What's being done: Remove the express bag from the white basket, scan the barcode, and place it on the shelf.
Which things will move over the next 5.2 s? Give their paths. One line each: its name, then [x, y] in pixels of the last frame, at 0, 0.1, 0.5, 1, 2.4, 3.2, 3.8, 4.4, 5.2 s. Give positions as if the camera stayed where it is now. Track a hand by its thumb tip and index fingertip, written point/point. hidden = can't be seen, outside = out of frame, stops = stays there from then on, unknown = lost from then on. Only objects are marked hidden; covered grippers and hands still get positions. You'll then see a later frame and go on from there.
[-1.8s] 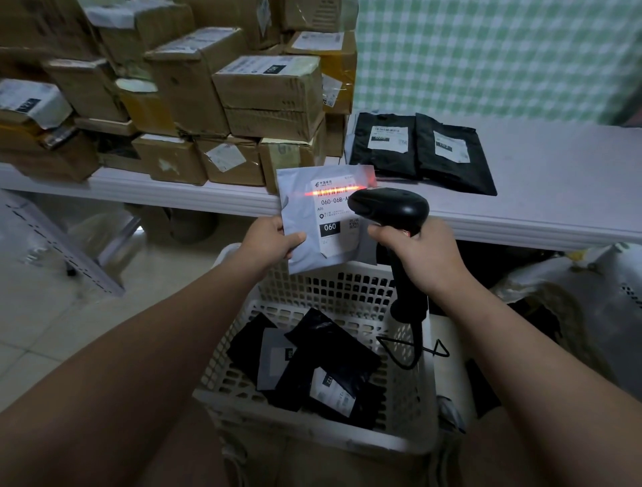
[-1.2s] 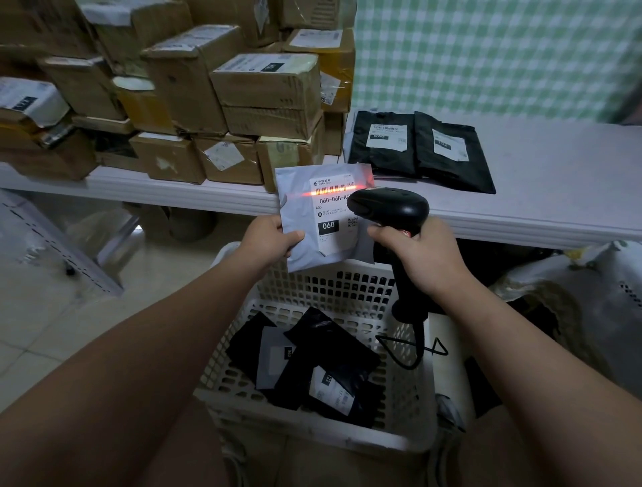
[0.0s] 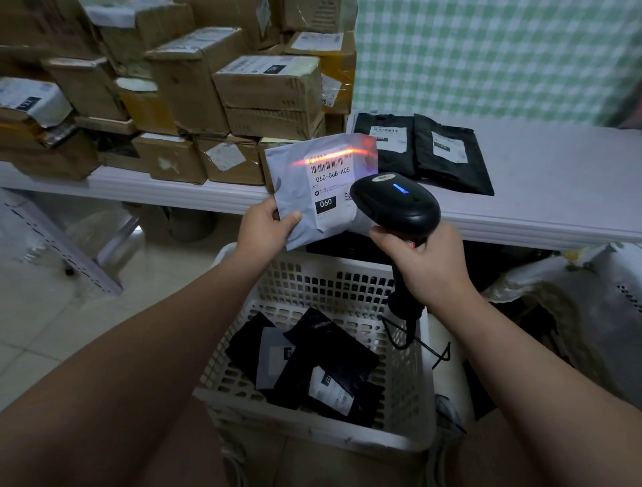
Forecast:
black barcode scanner: [399, 214] [396, 216] [399, 205] [475, 167] [362, 305] [363, 286] [354, 231] [392, 205] [369, 209]
small grey mailer bag: [321, 188] [323, 187] [339, 199] [421, 144] hidden hidden [390, 134] stops
black mailer bag labelled 060: [332, 344] [332, 344] [332, 344] [332, 344] [329, 335] [322, 309] [302, 273] [301, 194] [286, 207]
left hand: [294, 213]/[293, 206] [296, 212]/[296, 203] [307, 215]/[309, 204] [381, 169]/[383, 164] [317, 358]/[324, 347] [312, 309]/[313, 307] [321, 234]/[324, 232] [297, 210]/[297, 199] [280, 212]/[277, 203]
right hand: [373, 231]/[408, 256] [372, 232]/[406, 254] [369, 224]/[384, 206] [450, 169]/[468, 161] [354, 315]/[367, 324] [355, 302]/[367, 310] [343, 260]/[352, 227] [368, 211]/[377, 213] [347, 218]/[371, 239]

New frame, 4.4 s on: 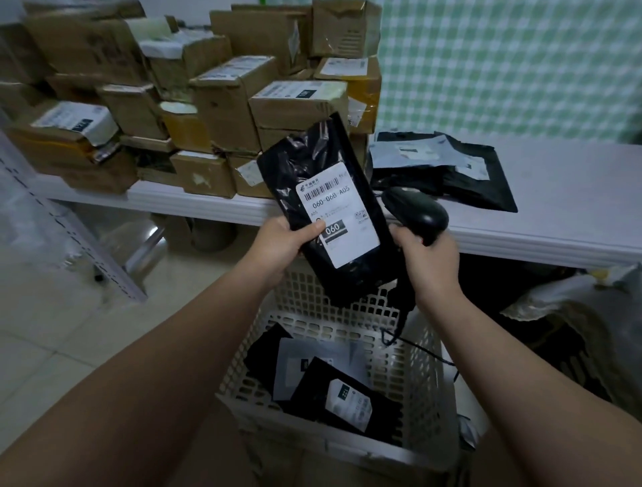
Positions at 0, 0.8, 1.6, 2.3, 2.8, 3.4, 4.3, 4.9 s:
black barcode scanner: [416, 221] [395, 224] [491, 196] [508, 196] [451, 195] [415, 187] [402, 186] [411, 185]
black mailer bag labelled 060: [329, 209] [312, 221] [421, 175] [480, 160] [477, 166] stops
cardboard box with white label: [299, 108] [299, 108] [299, 108] [299, 108] [374, 167] [297, 125] [323, 123] [304, 119]
left hand: [323, 224]/[324, 214] [306, 226]/[304, 217] [422, 227]/[419, 209] [475, 176]/[461, 162] [397, 191]/[374, 145] [273, 100]/[261, 133] [347, 136]/[334, 97] [334, 128]/[330, 84]
right hand: [393, 226]/[402, 228] [373, 233]/[396, 253] [467, 198]/[469, 207] [485, 193]/[489, 203] [431, 197]/[432, 196] [393, 191]/[398, 186] [379, 194]/[384, 188] [388, 193]/[393, 186]

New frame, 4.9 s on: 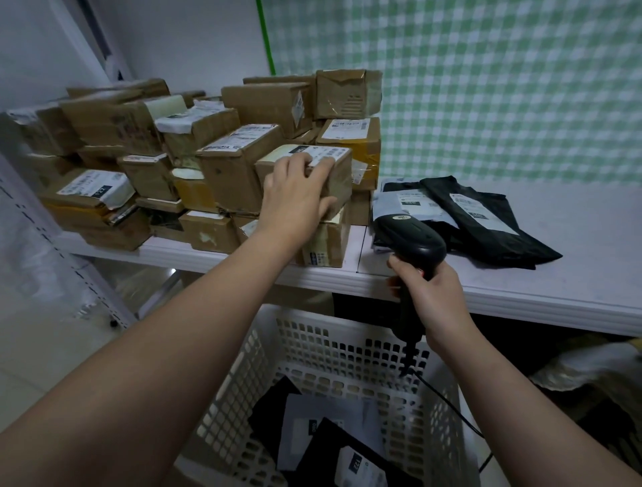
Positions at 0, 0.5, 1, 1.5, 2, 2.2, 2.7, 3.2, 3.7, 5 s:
black barcode scanner: [412, 249] [394, 305] [381, 387] [396, 398] [384, 362] [383, 313] [435, 301] [426, 301] [423, 300] [490, 246]
black mailer bag labelled 122: [356, 462] [356, 462] [359, 472] outside [347, 407] [345, 380] [325, 283] [328, 283] [331, 281] [411, 208]
left hand: [333, 192]/[327, 152] [342, 305]/[332, 292] [339, 439]/[341, 413] [342, 452]/[345, 443] [341, 397]/[338, 408] [336, 362]/[335, 358] [306, 297]/[296, 304] [305, 298]/[296, 306] [306, 296]/[298, 302] [397, 228]/[384, 218]
right hand: [389, 257]/[394, 249] [379, 317]/[389, 322] [374, 399]/[384, 407] [387, 406]/[394, 422] [372, 370]/[381, 383] [365, 322]/[379, 333] [407, 312]/[412, 324] [401, 311]/[406, 326] [398, 313]/[400, 324] [465, 249]/[479, 265]

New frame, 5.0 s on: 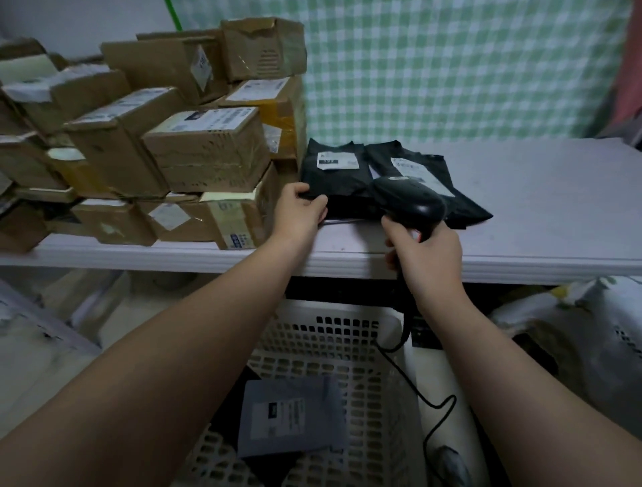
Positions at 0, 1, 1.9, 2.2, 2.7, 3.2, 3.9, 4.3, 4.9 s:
black barcode scanner: [410, 209] [323, 362] [329, 377] [311, 353] [324, 315] [305, 288] [311, 316] stops
long grey mailer bag: [292, 415] [294, 415] [295, 422] [255, 421] [237, 332] [279, 317] [236, 275] stops
left hand: [323, 199]/[310, 189] [281, 400]/[282, 376] [279, 402]/[280, 393] [264, 379]/[274, 386] [225, 306]/[204, 306] [254, 295]/[254, 287] [220, 264]/[217, 261] [223, 260]/[218, 260] [220, 263]/[220, 266]
right hand: [386, 215]/[401, 231] [315, 373]/[322, 382] [320, 386]/[329, 394] [299, 368]/[307, 371] [288, 327]/[287, 328] [290, 326]/[293, 300] [285, 336]/[300, 333] [287, 337]/[299, 340] [286, 339]/[301, 343]

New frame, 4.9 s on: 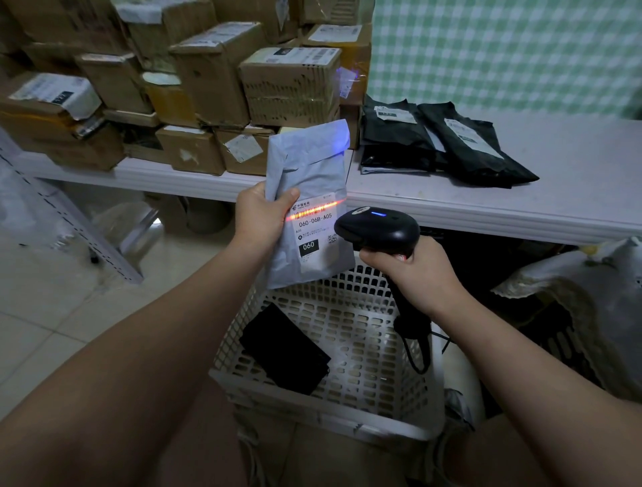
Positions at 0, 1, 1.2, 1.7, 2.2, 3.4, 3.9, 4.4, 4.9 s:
black barcode scanner: [382, 236] [497, 151] [486, 163] [357, 258] [337, 300] [371, 220] [420, 200] [384, 209] [381, 216]
long grey mailer bag: [309, 204] [458, 123] [469, 141] stops
black mailer bag labelled 102: [285, 348] [285, 348] [285, 348] [285, 348] [284, 335] [293, 255] [333, 205] [310, 212] [302, 216]
left hand: [297, 189]/[296, 192] [451, 117]/[431, 113] [435, 134]/[415, 121] [304, 287]/[308, 278] [298, 352]/[314, 335] [308, 239]/[308, 235] [313, 218]/[328, 210] [299, 213]/[301, 209] [288, 229]/[287, 223]
right hand: [359, 251]/[371, 256] [468, 152]/[473, 153] [456, 172]/[466, 184] [345, 274]/[363, 278] [334, 315]/[346, 315] [348, 230]/[355, 227] [382, 229]/[382, 216] [362, 236]/[365, 224] [354, 225]/[364, 243]

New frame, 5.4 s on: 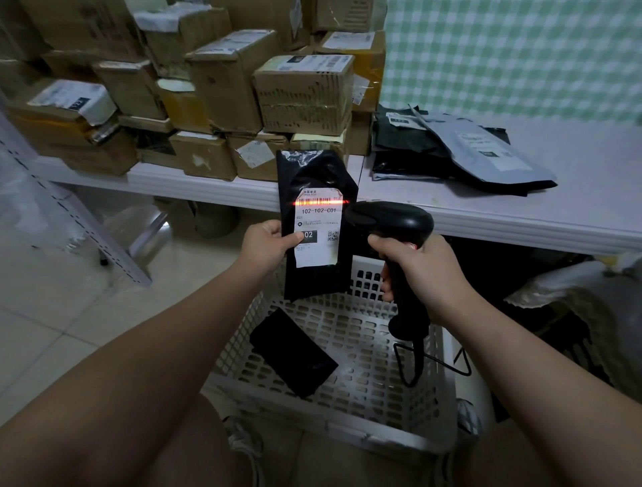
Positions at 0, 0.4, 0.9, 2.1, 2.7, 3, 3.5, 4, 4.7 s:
black barcode scanner: [396, 229] [396, 230] [400, 228] [481, 187] [338, 289] [349, 300] [351, 310] [362, 267] [418, 227]
black mailer bag labelled 102: [317, 224] [315, 224] [323, 219] [455, 132] stops
small black mailer bag: [293, 352] [293, 352] [293, 352] [293, 352] [293, 352] [292, 348] [289, 352] [308, 301] [384, 268]
left hand: [301, 236]/[301, 229] [299, 235]/[300, 229] [305, 233]/[306, 224] [429, 167]/[420, 166] [298, 352]/[305, 336] [308, 346]/[323, 332] [309, 348]/[311, 344] [318, 277]/[320, 269] [332, 272]/[347, 263]
right hand: [368, 239]/[379, 257] [368, 240]/[377, 256] [370, 242]/[373, 246] [453, 200]/[460, 206] [335, 310]/[347, 312] [345, 316]/[353, 318] [349, 327]/[356, 327] [347, 279]/[352, 281] [384, 239]/[383, 244]

